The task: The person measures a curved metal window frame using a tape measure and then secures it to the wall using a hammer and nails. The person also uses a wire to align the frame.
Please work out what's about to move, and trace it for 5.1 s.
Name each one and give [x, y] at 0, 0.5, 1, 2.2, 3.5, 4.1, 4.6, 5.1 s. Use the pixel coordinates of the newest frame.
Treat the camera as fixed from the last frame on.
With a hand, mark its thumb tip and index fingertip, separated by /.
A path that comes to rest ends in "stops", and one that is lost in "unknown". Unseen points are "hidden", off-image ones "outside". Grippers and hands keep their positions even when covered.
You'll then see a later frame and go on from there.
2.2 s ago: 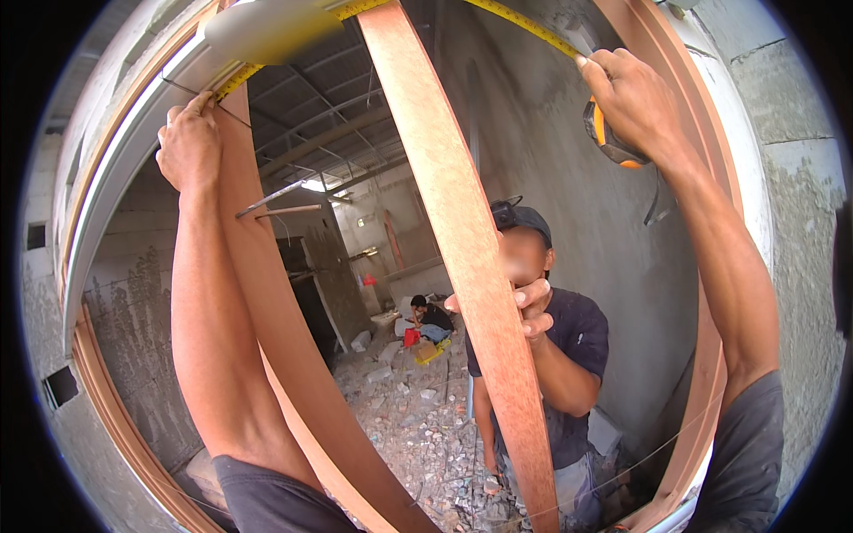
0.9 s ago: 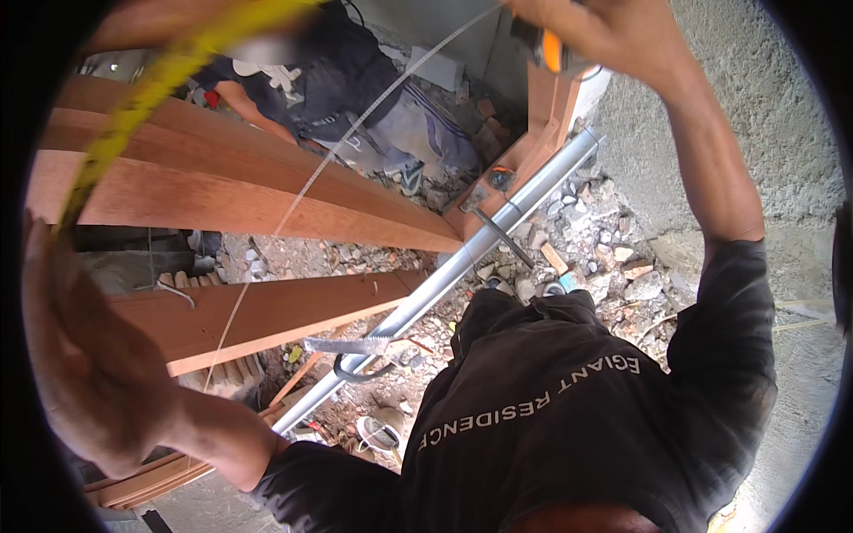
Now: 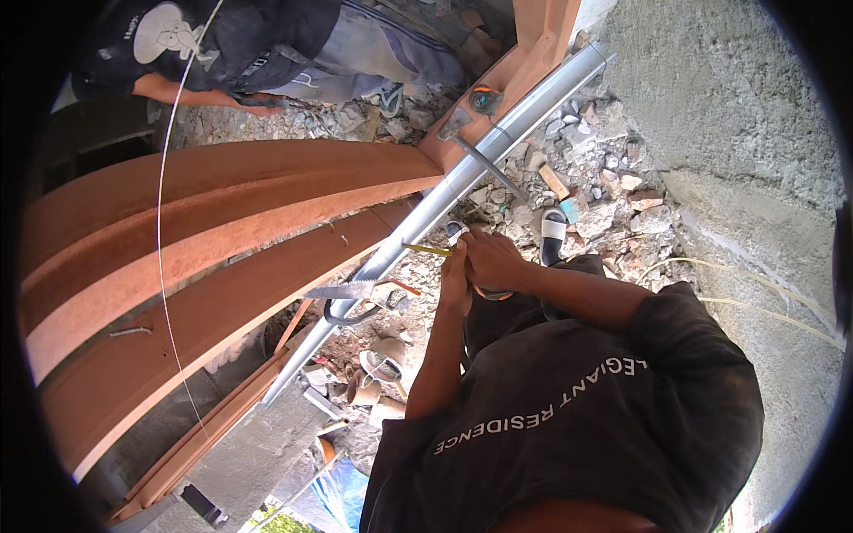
orange and black tape measure with yellow blade: [490, 284] [457, 281] [382, 229] [384, 229] [495, 233] [523, 201] [529, 198] [511, 233]
hammer with dark metal handle: [484, 161] [484, 161] [473, 156] [474, 147] [486, 151] stops
left hand: [459, 244]/[472, 239] [435, 259]/[442, 251] [395, 239]/[372, 184] [399, 233]/[374, 187] [440, 232]/[438, 226] [389, 264]/[385, 257] [385, 239]/[383, 237] [381, 234]/[376, 234]
right hand: [464, 263]/[464, 242] [437, 251]/[444, 228] [479, 175]/[488, 186] [482, 164]/[495, 168] [497, 218]/[499, 202] [560, 152]/[557, 143] [532, 160]/[534, 156] [498, 203]/[508, 203]

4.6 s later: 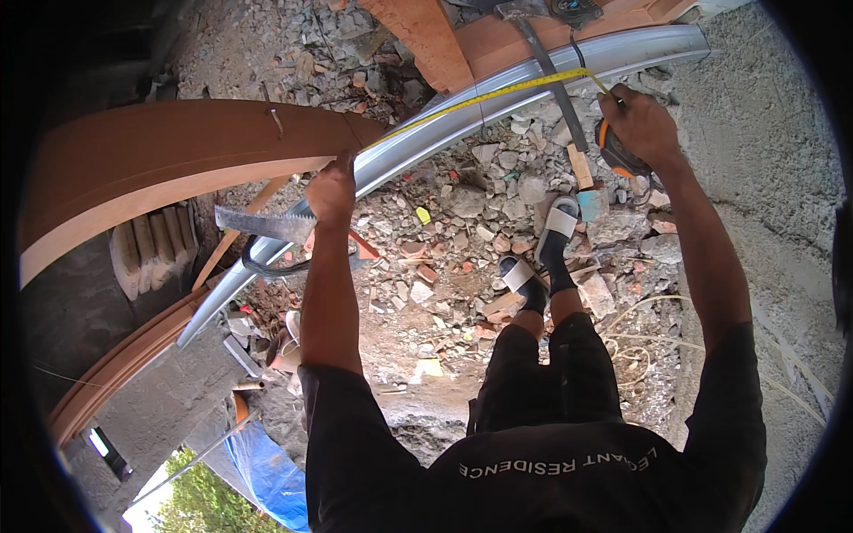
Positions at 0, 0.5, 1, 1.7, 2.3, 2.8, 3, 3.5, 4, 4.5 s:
orange and black tape measure with yellow blade: [618, 148] [550, 198] [537, 220] [546, 253] [607, 430] [577, 121] [497, 39] [495, 32] stops
left hand: [349, 159]/[347, 156] [344, 152]/[338, 151] [342, 154]/[337, 153] [343, 162]/[338, 162] [464, 357]/[467, 352] [410, 318]/[386, 292] [437, 367]/[421, 357] [425, 393]/[418, 388] [436, 353]/[428, 342] [526, 420]/[533, 416]
right hand: [611, 108]/[612, 105] [543, 149]/[552, 156] [531, 174]/[543, 178] [536, 210]/[546, 208] [568, 402]/[577, 349] [555, 65]/[562, 88] [485, 10]/[510, 29] [501, 33]/[517, 39] [462, 185]/[468, 181] [272, 257]/[280, 248]

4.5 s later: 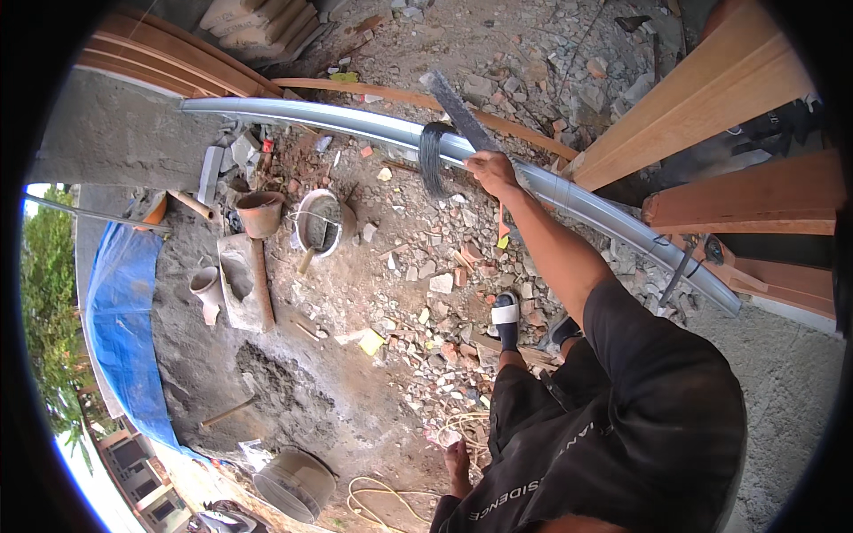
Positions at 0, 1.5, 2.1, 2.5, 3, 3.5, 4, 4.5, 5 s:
length of thin tie wire: [462, 163] [612, 193] [765, 298] [795, 257] [823, 283] [782, 338] [760, 371] [811, 378] hidden
left hand: [462, 440]/[462, 442] [426, 268]/[413, 240] [754, 307]/[762, 289] [786, 265]/[785, 247] [821, 291]/[820, 273] [778, 344]/[779, 332] [762, 373]/[762, 361] [810, 382]/[811, 372] unknown
right hand: [464, 161]/[468, 161] [635, 224]/[624, 202] [767, 317]/[759, 293] [800, 281]/[791, 257] unknown

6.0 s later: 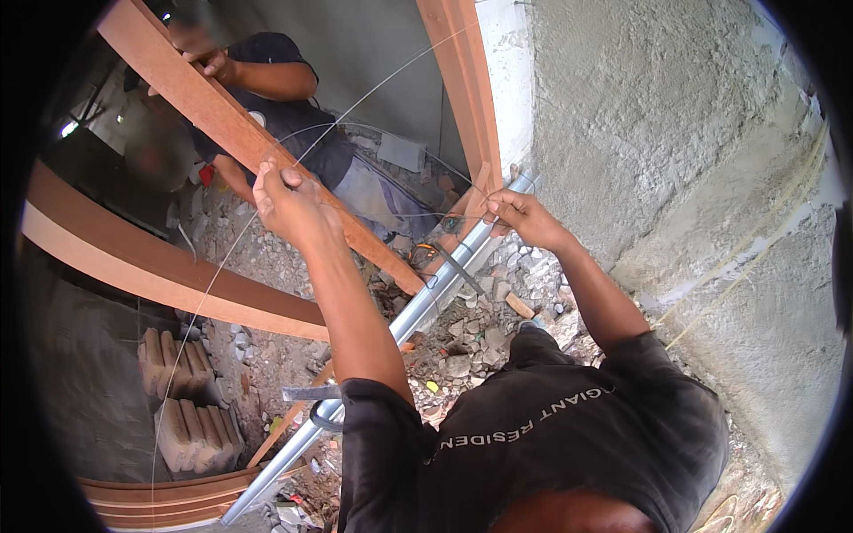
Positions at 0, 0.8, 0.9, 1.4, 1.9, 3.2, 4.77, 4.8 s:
length of thin tie wire: [393, 135] [601, 83] [604, 101] [585, 123] [591, 205] [554, 257] hidden hidden
left hand: [268, 164]/[271, 159] [539, 113]/[537, 108] [543, 121]/[540, 115] [543, 137]/[541, 133] [535, 212]/[537, 205] [533, 250]/[537, 245] [428, 191]/[424, 186] [428, 191]/[424, 186]
right hand: [492, 203]/[485, 214] [654, 88]/[647, 84] [644, 99]/[638, 98] [615, 128]/[610, 126] [643, 214]/[639, 214] [575, 278]/[572, 276] [503, 237]/[505, 236] [503, 237]/[505, 237]

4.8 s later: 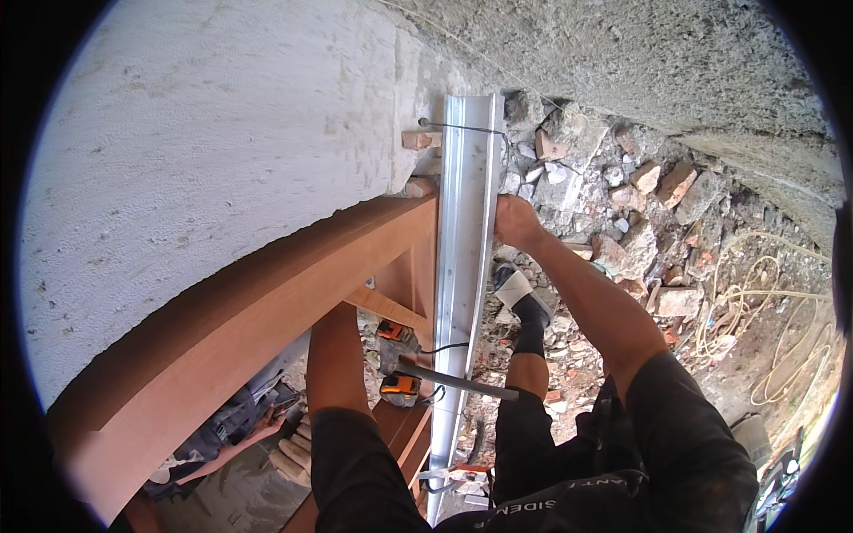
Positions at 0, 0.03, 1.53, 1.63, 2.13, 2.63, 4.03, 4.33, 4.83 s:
length of thin tie wire: hidden hidden hidden hidden hidden [495, 210] [403, 267] [451, 276] [467, 230]
left hand: [326, 235]/[316, 228] [327, 235]/[317, 228] [334, 275]/[322, 263] [336, 249]/[326, 236] [335, 271]/[327, 259] [373, 269]/[373, 261] [431, 298]/[441, 287] [532, 329]/[545, 319] [584, 265]/[597, 264]
right hand: [493, 220]/[495, 214] [493, 220]/[495, 214] [484, 184]/[498, 167] [488, 167]/[488, 163] [597, 254]/[593, 251] [461, 266]/[450, 273] [566, 254]/[561, 246] [507, 205]/[505, 206] [555, 204]/[552, 191]

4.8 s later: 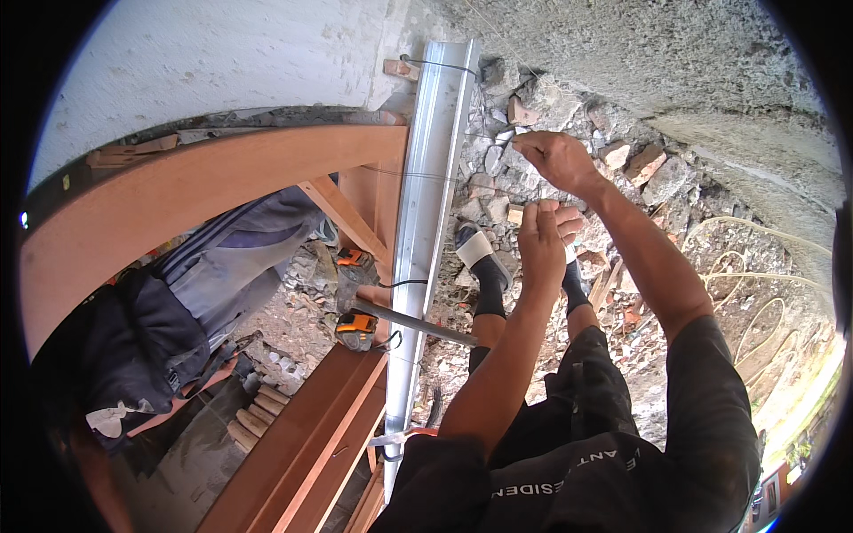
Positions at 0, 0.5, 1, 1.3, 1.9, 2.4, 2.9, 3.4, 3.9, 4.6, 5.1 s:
length of thin tie wire: [433, 176] [449, 169] [444, 157] [438, 160] [430, 161] [432, 162] [433, 161] [432, 163] [416, 169] stops
dark metal pincers: hidden hidden hidden hidden hidden hidden hidden hidden [238, 366] [231, 369] [271, 420]
left hand: [546, 204]/[559, 206] [540, 181]/[552, 187] [542, 215]/[544, 207] [519, 231]/[516, 216] [536, 131]/[539, 129] [469, 235]/[480, 230] [478, 290]/[469, 276] [375, 341]/[355, 338] [444, 403]/[430, 393] [233, 355]/[254, 363] [282, 405]/[297, 400]
right hand: [520, 147]/[518, 138] [577, 211]/[575, 208] [485, 159]/[474, 155] [499, 164]/[478, 157] [467, 184]/[475, 175] [481, 155]/[488, 157] [473, 166]/[474, 159] [481, 150]/[478, 150] [601, 236]/[598, 242] [662, 263]/[658, 264] [599, 326]/[597, 293]

